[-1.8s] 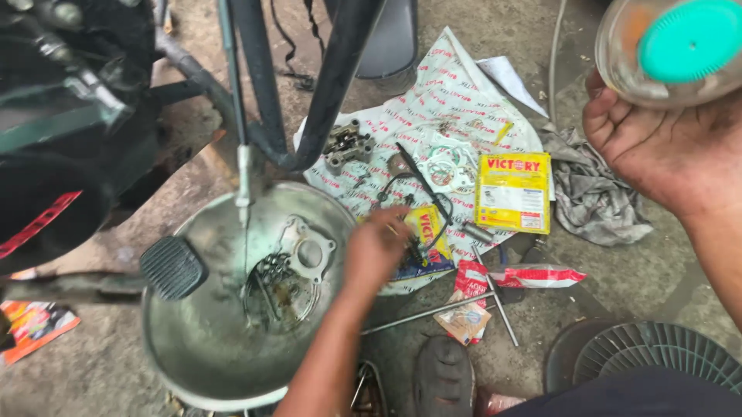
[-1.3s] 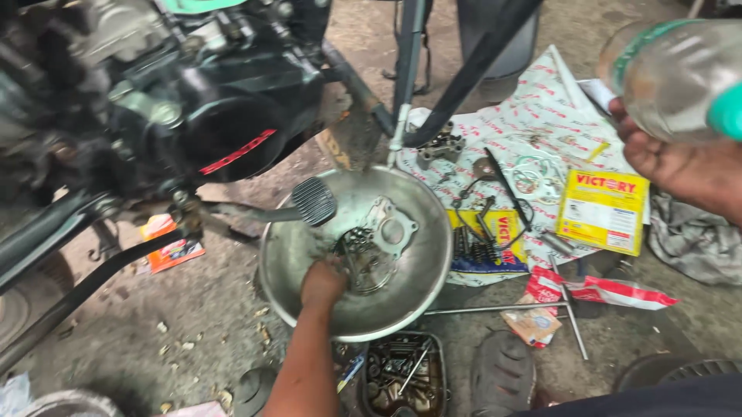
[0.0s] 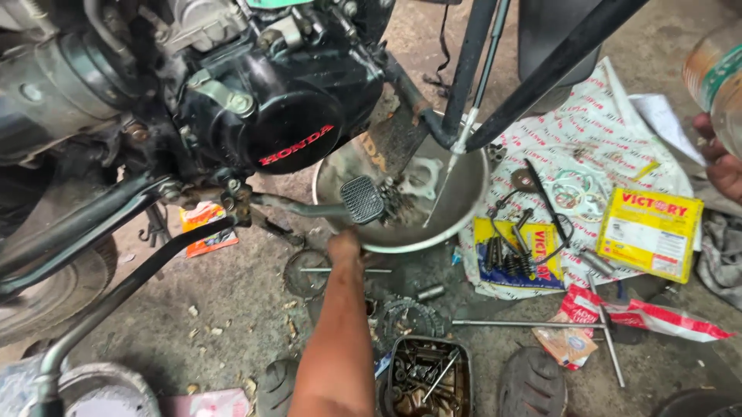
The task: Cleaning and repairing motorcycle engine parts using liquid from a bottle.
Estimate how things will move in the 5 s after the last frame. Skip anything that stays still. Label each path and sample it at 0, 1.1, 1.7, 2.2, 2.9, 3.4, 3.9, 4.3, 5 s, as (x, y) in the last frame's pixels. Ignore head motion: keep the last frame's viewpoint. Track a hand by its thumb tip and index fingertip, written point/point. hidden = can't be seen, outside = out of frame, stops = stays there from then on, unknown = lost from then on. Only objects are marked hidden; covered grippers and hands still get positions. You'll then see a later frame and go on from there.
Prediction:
plastic bottle with green cap: (719, 79) (732, 79) outside outside outside (739, 59) (703, 54) (690, 33) (670, 39)
steel bowl: (400, 185) (399, 257) stops
small metal engine part: hidden hidden hidden hidden (397, 215) (406, 215) (443, 218) (452, 232) (454, 235)
left hand: (352, 231)/(349, 232) (375, 256)/(365, 232) (386, 260)/(373, 247) (363, 246)/(367, 245) (381, 213)/(400, 209) (389, 214)/(411, 215) (432, 220)/(439, 209) (446, 224)/(450, 228) (446, 221)/(455, 230)
right hand: outside/(711, 111) outside/(706, 110) outside/(727, 139) outside/(738, 48) outside/(728, 31) outside/(704, 40) (641, 100)/(664, 61) (601, 116)/(673, 32) (581, 141)/(652, 38)

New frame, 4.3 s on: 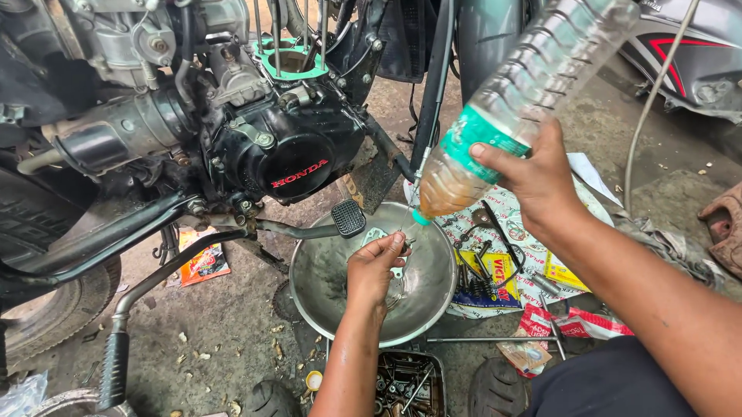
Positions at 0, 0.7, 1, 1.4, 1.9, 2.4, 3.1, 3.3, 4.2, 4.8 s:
plastic bottle with green cap: (516, 107) (505, 109) (505, 114) (517, 122) (646, 130) (704, 142) (615, 138) (623, 138) (593, 130) (548, 112)
small metal rocker arm: hidden hidden hidden hidden hidden hidden hidden hidden (382, 263) (395, 244)
left hand: (400, 236)/(405, 242) (400, 234)/(408, 242) (399, 233)/(408, 241) (407, 239)/(411, 240) (391, 298)/(381, 289) (468, 327)/(458, 326) (444, 280)/(445, 280) (389, 276)/(384, 272) (383, 267)/(382, 253) (395, 250)/(392, 234)
right hand: (478, 150)/(512, 106) (468, 165)/(501, 109) (469, 167)/(501, 113) (485, 158)/(512, 123) (678, 113)/(630, 112) outside/(692, 133) (633, 141)/(613, 143) (642, 148)/(622, 149) (616, 114)/(578, 109) (504, 147)/(545, 111)

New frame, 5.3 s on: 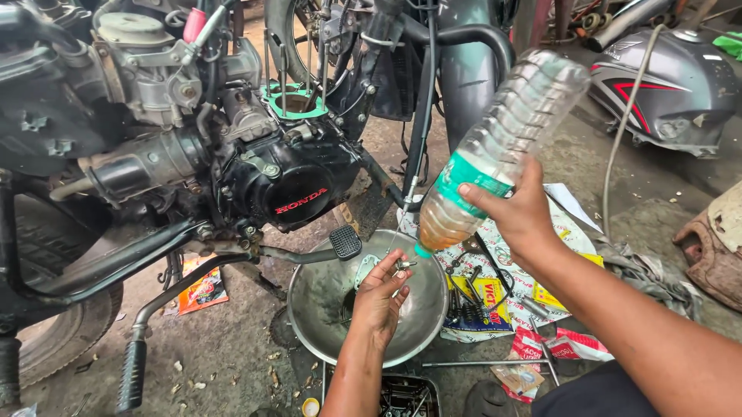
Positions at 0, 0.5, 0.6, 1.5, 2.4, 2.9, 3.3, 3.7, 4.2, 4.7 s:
plastic bottle with green cap: (501, 151) (515, 143) (515, 143) (493, 163) (548, 192) (633, 205) (606, 198) (599, 195) (570, 192) (481, 187)
small metal rocker arm: (402, 265) (404, 269) (403, 269) (399, 268) (383, 285) hidden hidden hidden hidden hidden
long steel bolt: (351, 324) (351, 324) (351, 324) (351, 324) (351, 324) (351, 324) (351, 324) (351, 324) (387, 328) (369, 269)
left hand: (405, 274)/(400, 252) (402, 276)/(400, 255) (402, 276)/(400, 256) (391, 257)/(395, 257) (396, 289)/(391, 281) (476, 314)/(478, 312) (451, 305)/(451, 302) (335, 340)/(333, 337) (390, 332)/(391, 325) (380, 286)/(383, 268)
right hand: (465, 188)/(496, 150) (479, 184)/(509, 143) (481, 183)/(509, 143) (467, 187)/(481, 165) (571, 172)/(533, 173) (694, 199)/(633, 190) (651, 197)/(601, 189) (624, 198)/(591, 183) (607, 177)/(563, 172) (503, 166)/(473, 171)

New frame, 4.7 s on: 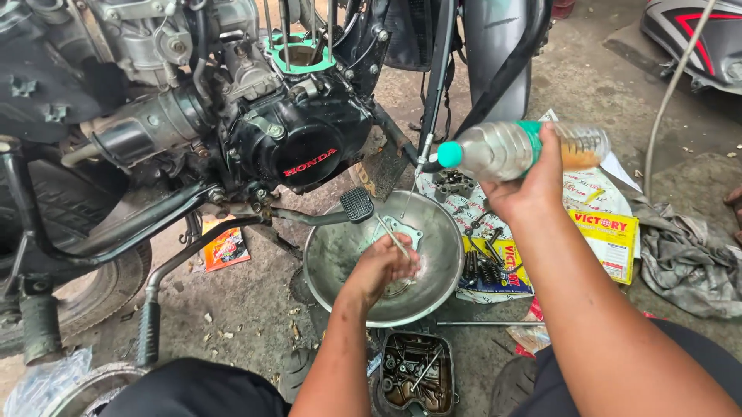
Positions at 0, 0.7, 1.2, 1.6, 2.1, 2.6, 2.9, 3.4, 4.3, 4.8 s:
plastic bottle with green cap: (524, 148) (529, 153) (509, 153) (506, 149) (514, 137) (504, 143) (504, 142) (494, 136) (491, 138) (492, 153)
long steel bolt: (393, 237) (390, 215) (415, 249) (430, 265) (430, 262) (428, 260) (421, 256) (420, 252) (409, 245) (411, 246)
left hand: (404, 256)/(408, 237) (391, 212)/(402, 218) (416, 244)/(415, 232) (435, 245)/(433, 237) (433, 250)/(437, 239) (430, 247)/(431, 240) (424, 243)/(429, 234) (418, 234)/(425, 223) (408, 231)/(416, 226) (409, 236)/(404, 226)
right hand: (553, 121)/(516, 129) (541, 130)/(519, 137) (474, 172)/(511, 159) (461, 177)/(507, 154) (466, 173)/(515, 144) (458, 179)/(506, 148) (457, 178)/(506, 148) (451, 174)/(500, 141) (446, 178)/(493, 143) (452, 189)/(492, 159)

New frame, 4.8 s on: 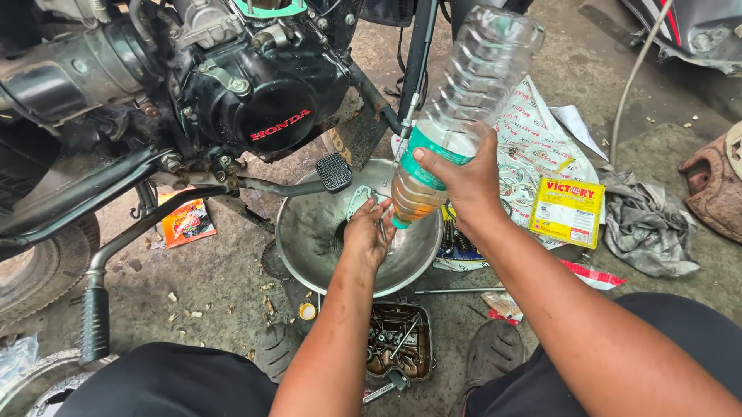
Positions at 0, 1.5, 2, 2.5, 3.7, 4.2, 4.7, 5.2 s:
plastic bottle with green cap: (461, 116) hidden hidden (674, 97) hidden hidden (653, 78) (642, 75)
metal cylinder gasket: (359, 202) (359, 202) (359, 202) hidden (311, 222) (330, 261) stops
left hand: (377, 207)/(372, 197) (460, 253)/(468, 260) (378, 250)/(358, 223) (359, 220)/(354, 223) (299, 233)/(290, 226) (418, 340)/(413, 332) (391, 347)/(392, 330) (422, 273)/(427, 261)

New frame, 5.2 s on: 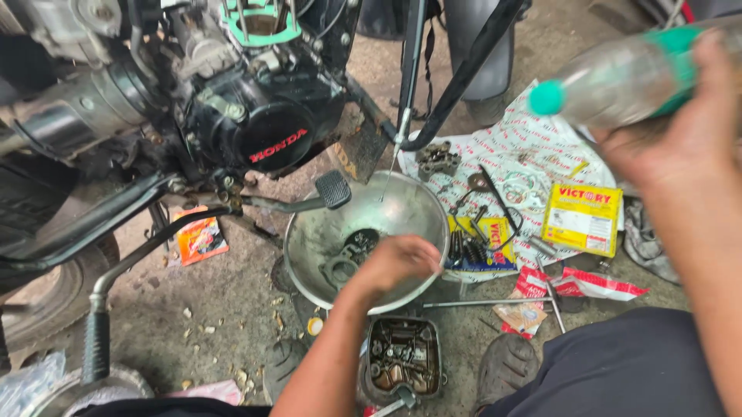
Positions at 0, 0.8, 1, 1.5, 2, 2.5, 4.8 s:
plastic bottle with green cap: (643, 76) (540, 64) (533, 64) (523, 73) (526, 69) (532, 85) hidden
left hand: (430, 277)/(434, 266) (420, 216)/(412, 192) (420, 215)/(412, 192) (417, 211)/(409, 192) (417, 212)/(411, 194) (409, 207)/(403, 191) (337, 263)/(336, 258)
right hand: (712, 47)/(648, 41) (478, 122)/(526, 74) (475, 122)/(521, 73) (469, 127)/(514, 73) (468, 128)/(516, 74) (480, 133)/(523, 88) unknown

